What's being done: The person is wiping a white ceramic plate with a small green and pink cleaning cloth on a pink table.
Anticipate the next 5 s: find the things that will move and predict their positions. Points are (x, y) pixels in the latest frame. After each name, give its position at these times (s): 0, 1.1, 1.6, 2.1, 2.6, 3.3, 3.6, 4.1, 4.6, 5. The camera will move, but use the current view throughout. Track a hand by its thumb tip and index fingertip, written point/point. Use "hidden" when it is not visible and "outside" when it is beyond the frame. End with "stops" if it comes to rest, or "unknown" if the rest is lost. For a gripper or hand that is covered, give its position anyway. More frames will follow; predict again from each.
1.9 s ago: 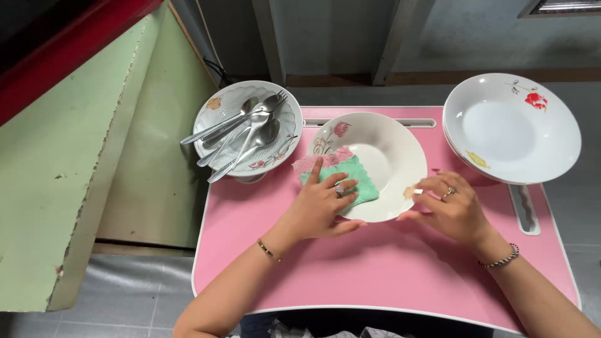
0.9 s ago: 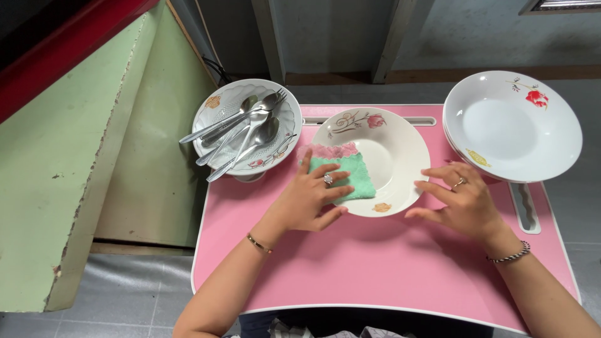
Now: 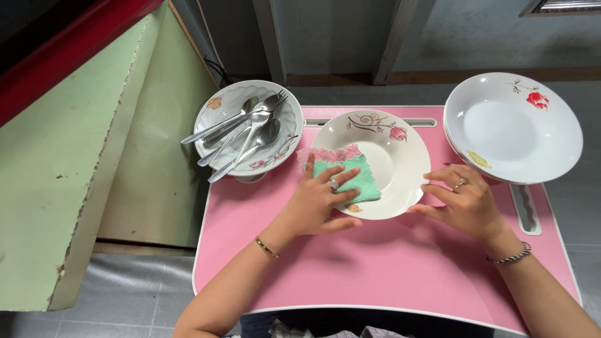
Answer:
left hand: (360, 223)/(359, 191) (344, 210)/(353, 191) (347, 212)/(355, 192) (351, 213)/(355, 193) (366, 227)/(357, 198) (358, 215)/(357, 197) (346, 207)/(352, 196) (352, 223)/(358, 202) (366, 231)/(361, 200) (364, 234)/(358, 202)
right hand: (412, 203)/(426, 188) (416, 208)/(428, 188) (408, 217)/(419, 188) (405, 212)/(415, 193) (402, 211)/(412, 202) (397, 214)/(408, 205) (407, 214)/(417, 188) (395, 230)/(410, 205) (388, 230)/(407, 212) (410, 226)/(424, 197)

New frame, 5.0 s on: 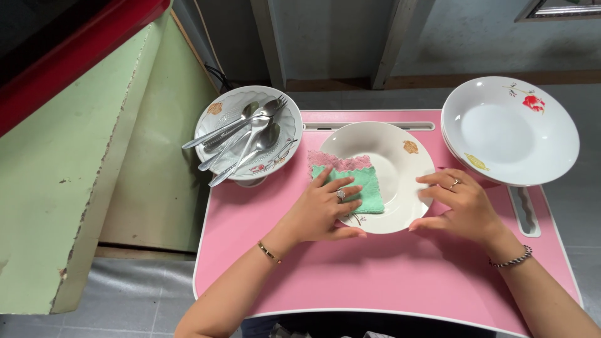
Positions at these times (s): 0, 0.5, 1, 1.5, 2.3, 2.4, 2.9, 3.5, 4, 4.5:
green and pink cleaning cloth: (347, 184) (346, 181) (347, 183) (347, 183) (347, 183) (346, 183) (349, 190) (361, 197) (358, 196) (350, 192)
left hand: (364, 235)/(358, 204) (361, 226)/(356, 199) (351, 220)/(359, 200) (359, 228)/(359, 201) (358, 227)/(359, 199) (359, 228)/(358, 198) (371, 241)/(372, 195) (371, 241)/(369, 203) (373, 241)/(370, 201) (366, 233)/(354, 195)
right hand: (410, 228)/(424, 198) (403, 227)/(417, 200) (408, 226)/(418, 190) (410, 217)/(423, 193) (405, 231)/(414, 192) (413, 226)/(421, 190) (405, 224)/(416, 194) (401, 232)/(411, 202) (394, 225)/(417, 207) (404, 224)/(417, 198)

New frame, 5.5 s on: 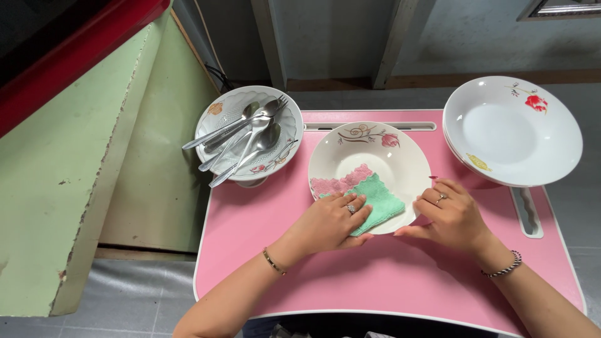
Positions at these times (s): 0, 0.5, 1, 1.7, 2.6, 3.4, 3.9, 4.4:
green and pink cleaning cloth: (360, 199) (356, 196) (354, 196) (354, 196) (359, 199) (348, 187) (348, 187) (354, 193)
left hand: (371, 234)/(368, 205) (371, 234)/(362, 202) (362, 229)/(359, 203) (370, 240)/(362, 202) (367, 240)/(366, 200) (356, 220)/(350, 186) (357, 222)/(349, 187) (363, 230)/(357, 195)
right hand: (394, 229)/(416, 205) (404, 224)/(416, 197) (409, 216)/(415, 189) (400, 223)/(417, 196) (398, 231)/(409, 197) (406, 213)/(418, 194) (402, 220)/(410, 197) (396, 234)/(406, 201)

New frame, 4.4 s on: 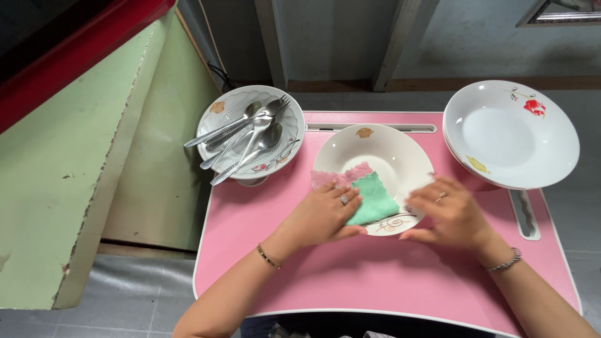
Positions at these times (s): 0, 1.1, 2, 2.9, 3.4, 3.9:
left hand: (365, 230)/(359, 196) (374, 248)/(361, 197) (361, 235)/(348, 188) (369, 232)/(366, 199) (358, 233)/(372, 201) (361, 230)/(349, 195)
right hand: (398, 235)/(408, 203) (393, 229)/(412, 208) (403, 228)/(411, 197) (395, 227)/(406, 211) (410, 216)/(415, 205) (422, 213)/(425, 180)

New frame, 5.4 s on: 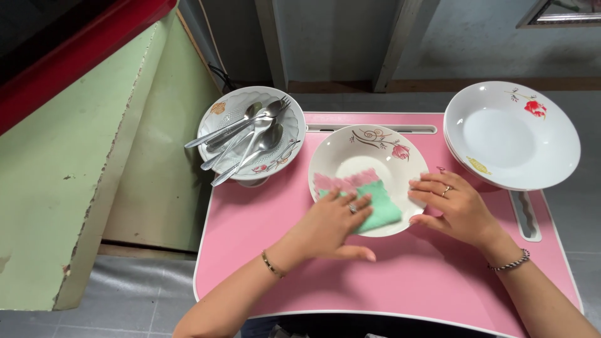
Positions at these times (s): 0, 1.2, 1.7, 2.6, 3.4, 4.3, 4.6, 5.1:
green and pink cleaning cloth: (358, 201) (365, 194) (378, 206) (343, 170) (365, 195) (344, 171) (370, 200) (367, 201)
left hand: (375, 258)/(369, 205) (385, 228)/(378, 196) (395, 248)/(399, 210) (371, 209)/(353, 166) (390, 247)/(379, 200) (373, 214)/(346, 164) (387, 247)/(374, 199) (394, 252)/(376, 210)
right hand: (410, 221)/(410, 194) (407, 229)/(406, 188) (408, 228)/(407, 189) (411, 228)/(409, 191) (415, 217)/(409, 194) (409, 235)/(405, 187) (410, 230)/(408, 190) (401, 237)/(406, 198)

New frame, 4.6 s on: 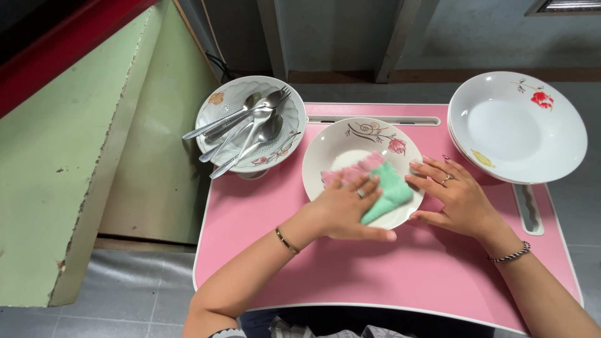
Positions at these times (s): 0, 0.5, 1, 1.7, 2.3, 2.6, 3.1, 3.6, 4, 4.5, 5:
green and pink cleaning cloth: (369, 188) (366, 189) (337, 158) (347, 158) (347, 166) (352, 180) (344, 175) (348, 172) (350, 175) (349, 176) (345, 174)
left hand: (386, 235)/(373, 188) (393, 239)/(375, 198) (375, 203)/(343, 162) (368, 194)/(354, 159) (374, 204)/(351, 165) (370, 196)/(379, 164) (361, 194)/(363, 166) (364, 188)/(365, 159) (368, 190)/(368, 161) (364, 192)/(363, 162) (361, 193)/(352, 157)
right hand: (409, 218)/(407, 178) (400, 225)/(406, 186) (406, 224)/(400, 187) (402, 207)/(398, 183) (392, 251)/(390, 199) (394, 241)/(394, 189) (403, 239)/(398, 188) (400, 234)/(395, 188) (398, 239)/(394, 192) (398, 240)/(398, 195) (401, 237)/(400, 190)

